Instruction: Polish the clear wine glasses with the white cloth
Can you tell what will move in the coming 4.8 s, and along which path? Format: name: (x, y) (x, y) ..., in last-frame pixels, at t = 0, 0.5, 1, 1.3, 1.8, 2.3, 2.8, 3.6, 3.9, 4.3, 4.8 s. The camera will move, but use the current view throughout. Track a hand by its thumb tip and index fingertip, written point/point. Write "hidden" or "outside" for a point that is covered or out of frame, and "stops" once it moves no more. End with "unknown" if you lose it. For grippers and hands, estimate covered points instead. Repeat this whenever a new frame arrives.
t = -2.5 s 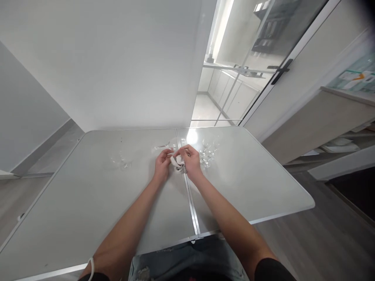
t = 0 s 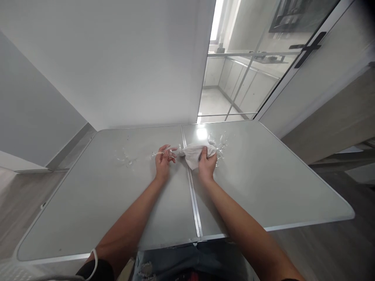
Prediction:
white cloth: (195, 156) (185, 156) (186, 155) (184, 157) (183, 158) (186, 155) (185, 154) (185, 157) (188, 153) (184, 157) (187, 153)
left hand: (166, 151)/(168, 147) (172, 153)/(176, 155) unknown
right hand: (204, 148)/(204, 147) (182, 165)/(184, 149) (187, 163)/(190, 142) (190, 160)/(189, 145) (184, 169)/(177, 149) (187, 161)/(190, 142) (187, 163)/(188, 142) (189, 165)/(185, 144) (191, 161)/(188, 146) (187, 165)/(184, 144) (189, 163)/(188, 144)

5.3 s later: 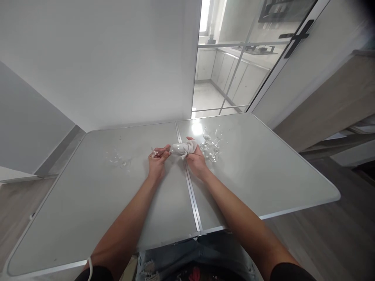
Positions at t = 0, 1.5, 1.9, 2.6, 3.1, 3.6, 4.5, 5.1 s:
white cloth: (185, 148) (182, 151) (181, 150) (178, 154) (180, 152) (177, 153) (194, 147) (195, 141)
clear wine glass: (172, 150) (173, 153) (172, 151) (170, 152) (169, 152) (169, 151) (178, 156) (170, 148)
left hand: (169, 153)/(165, 152) (171, 155)/(166, 153) (168, 152)/(164, 152) (165, 149)/(164, 149) (167, 151)/(164, 150) (165, 150)/(164, 150) (170, 155)/(171, 154) (172, 154)/(174, 149)
right hand: (186, 157)/(188, 140) (187, 160)/(180, 144) (186, 156)/(184, 137) (183, 162)/(174, 146) (185, 158)/(183, 138) (182, 161)/(174, 145) (196, 151)/(196, 142) (197, 146)/(199, 144)

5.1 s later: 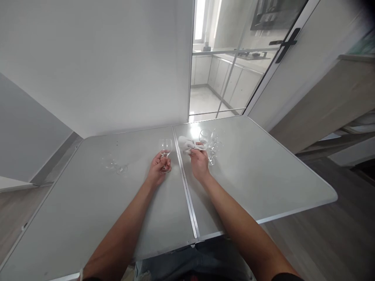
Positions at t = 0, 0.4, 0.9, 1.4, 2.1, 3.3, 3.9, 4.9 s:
white cloth: (190, 145) (181, 154) (174, 152) (180, 159) (181, 155) (177, 157) (182, 160) (194, 150)
clear wine glass: (166, 153) (174, 157) (176, 159) (179, 162) (180, 158) (177, 156) (174, 156) (185, 159)
left hand: (168, 159)/(170, 153) (172, 164)/(176, 158) (176, 164)/(177, 168) (183, 171)/(180, 176) (181, 169)/(179, 173) (179, 170)/(176, 173) (175, 160)/(176, 163) (181, 170)/(182, 171)
right hand: (192, 150)/(195, 148) (185, 154)/(183, 147) (181, 155)/(178, 146) (178, 162)/(177, 149) (175, 160)/(181, 149) (170, 164)/(179, 148) (179, 163)/(178, 165) (198, 143)/(195, 145)

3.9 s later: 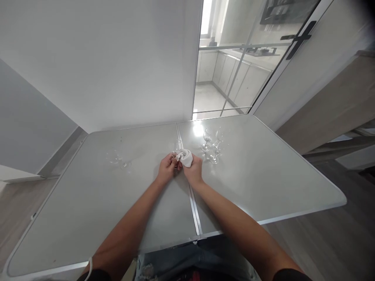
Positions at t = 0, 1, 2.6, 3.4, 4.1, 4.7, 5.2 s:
white cloth: (186, 158) (199, 148) (171, 158) (176, 158) (176, 160) (176, 161) (177, 163)
clear wine glass: (178, 154) (189, 157) (165, 148) (167, 151) stops
left hand: (178, 158)/(179, 161) (185, 168)/(186, 169) (177, 159)/(175, 155) (164, 151)/(168, 147) (170, 156)/(168, 147) stops
right hand: (182, 160)/(182, 163) (203, 141)/(200, 143) (171, 166)/(168, 150) (171, 166)/(174, 154) (176, 163)/(176, 161) stops

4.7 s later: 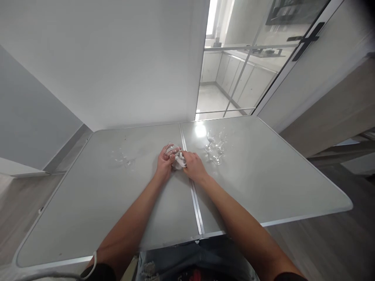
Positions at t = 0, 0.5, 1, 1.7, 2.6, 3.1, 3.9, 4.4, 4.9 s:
white cloth: (180, 161) (180, 162) (188, 153) (182, 161) (184, 160) (183, 165) (215, 173) (241, 161) (235, 157)
clear wine glass: (172, 153) (172, 152) (168, 151) (165, 158) (166, 155) (177, 157) (245, 162) (245, 143) (238, 140)
left hand: (175, 155)/(174, 146) (174, 156)/(174, 147) (170, 154)/(165, 145) (178, 156)/(174, 156) (174, 153)/(170, 153) (182, 158)/(180, 156) (181, 158)/(177, 151) (181, 157)/(179, 155) (181, 156)/(179, 156)
right hand: (183, 163)/(180, 159) (181, 163)/(180, 161) (198, 146)/(196, 145) (185, 151)/(183, 152) (186, 157)/(185, 147) (181, 160)/(179, 157) (220, 155)/(219, 151) (238, 146)/(239, 150) (231, 143)/(232, 146)

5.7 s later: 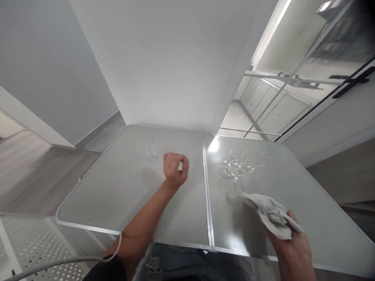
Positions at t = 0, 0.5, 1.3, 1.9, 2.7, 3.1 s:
white cloth: (272, 215) (235, 205) (209, 176) (210, 175) (208, 172) (205, 172)
clear wine glass: (152, 152) (149, 153) (197, 170) stops
left hand: (184, 160)/(185, 161) (159, 153)/(145, 150) (198, 175)/(198, 165) (200, 177)/(199, 164) (201, 173)/(203, 161) (202, 177)/(202, 162)
right hand: (281, 209)/(275, 202) (250, 199)/(242, 195) (208, 172)/(208, 164) (214, 173)/(210, 158) (211, 171)/(210, 157) (211, 178)/(206, 162)

